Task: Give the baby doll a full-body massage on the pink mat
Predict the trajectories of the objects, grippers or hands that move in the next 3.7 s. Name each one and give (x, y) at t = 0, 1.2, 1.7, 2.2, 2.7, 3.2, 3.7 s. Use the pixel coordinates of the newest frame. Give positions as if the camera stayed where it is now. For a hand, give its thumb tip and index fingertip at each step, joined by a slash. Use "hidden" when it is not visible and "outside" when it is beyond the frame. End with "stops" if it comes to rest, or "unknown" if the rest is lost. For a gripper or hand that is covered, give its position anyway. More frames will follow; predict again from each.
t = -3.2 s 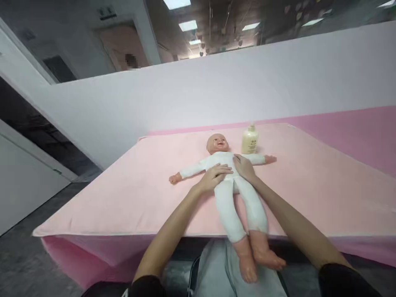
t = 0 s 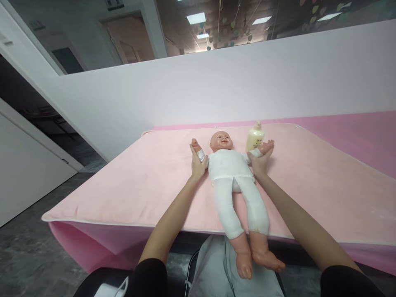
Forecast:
left hand: (207, 155)/(189, 145) (197, 155)/(186, 150) (212, 161)/(218, 150) unknown
right hand: (250, 152)/(273, 142) (259, 152)/(274, 145) (245, 162)/(234, 150) (256, 153)/(259, 151) (243, 161)/(238, 151) (246, 157)/(248, 151) (248, 157)/(248, 148)

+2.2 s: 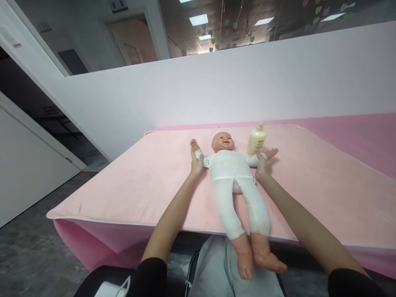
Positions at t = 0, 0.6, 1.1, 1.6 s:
right hand: (258, 154)/(261, 152) (244, 161)/(239, 151) (248, 157)/(250, 152) (249, 158)/(250, 149)

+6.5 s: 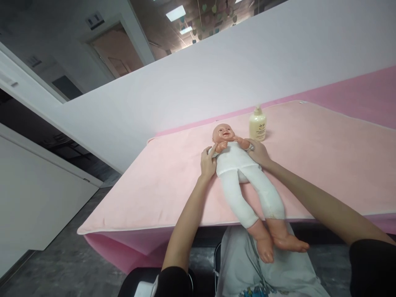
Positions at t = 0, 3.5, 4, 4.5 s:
left hand: (213, 157)/(217, 144) (202, 152)/(193, 148) (202, 152)/(194, 148) (218, 155)/(211, 141)
right hand: (245, 148)/(241, 143) (267, 136)/(270, 129) (259, 139)/(263, 132) unknown

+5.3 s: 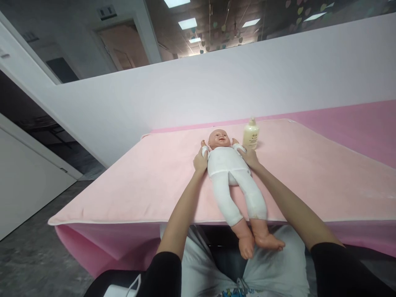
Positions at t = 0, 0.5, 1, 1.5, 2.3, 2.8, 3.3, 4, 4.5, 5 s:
left hand: (207, 151)/(205, 147) (203, 161)/(202, 160) (206, 153)/(205, 147) (204, 152)/(203, 149) (206, 158)/(204, 157) (207, 152)/(209, 153) (207, 157)/(204, 148) (207, 155)/(208, 150) (207, 153)/(207, 154) (205, 162)/(205, 157)
right hand: (239, 149)/(238, 149) (248, 155)/(252, 156) (241, 152)/(240, 149) (241, 151)/(239, 150) (244, 155)/(244, 152) (240, 151)/(240, 154) (243, 158)/(240, 149) (241, 152)/(239, 150) (239, 151)/(239, 151) (246, 158)/(244, 154)

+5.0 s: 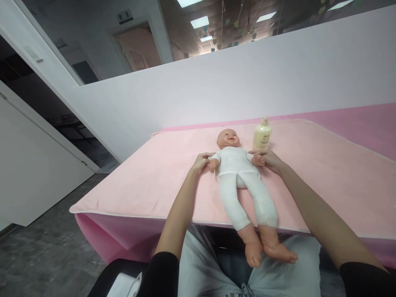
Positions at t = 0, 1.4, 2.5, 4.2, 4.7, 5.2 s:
left hand: (213, 162)/(213, 157) (216, 158)/(216, 151) (213, 152)/(212, 153) (217, 162)/(217, 154) (208, 155)/(205, 152) (203, 149)/(202, 150)
right hand: (255, 160)/(254, 156) (254, 159)/(251, 153) (248, 152)/(249, 153) unknown

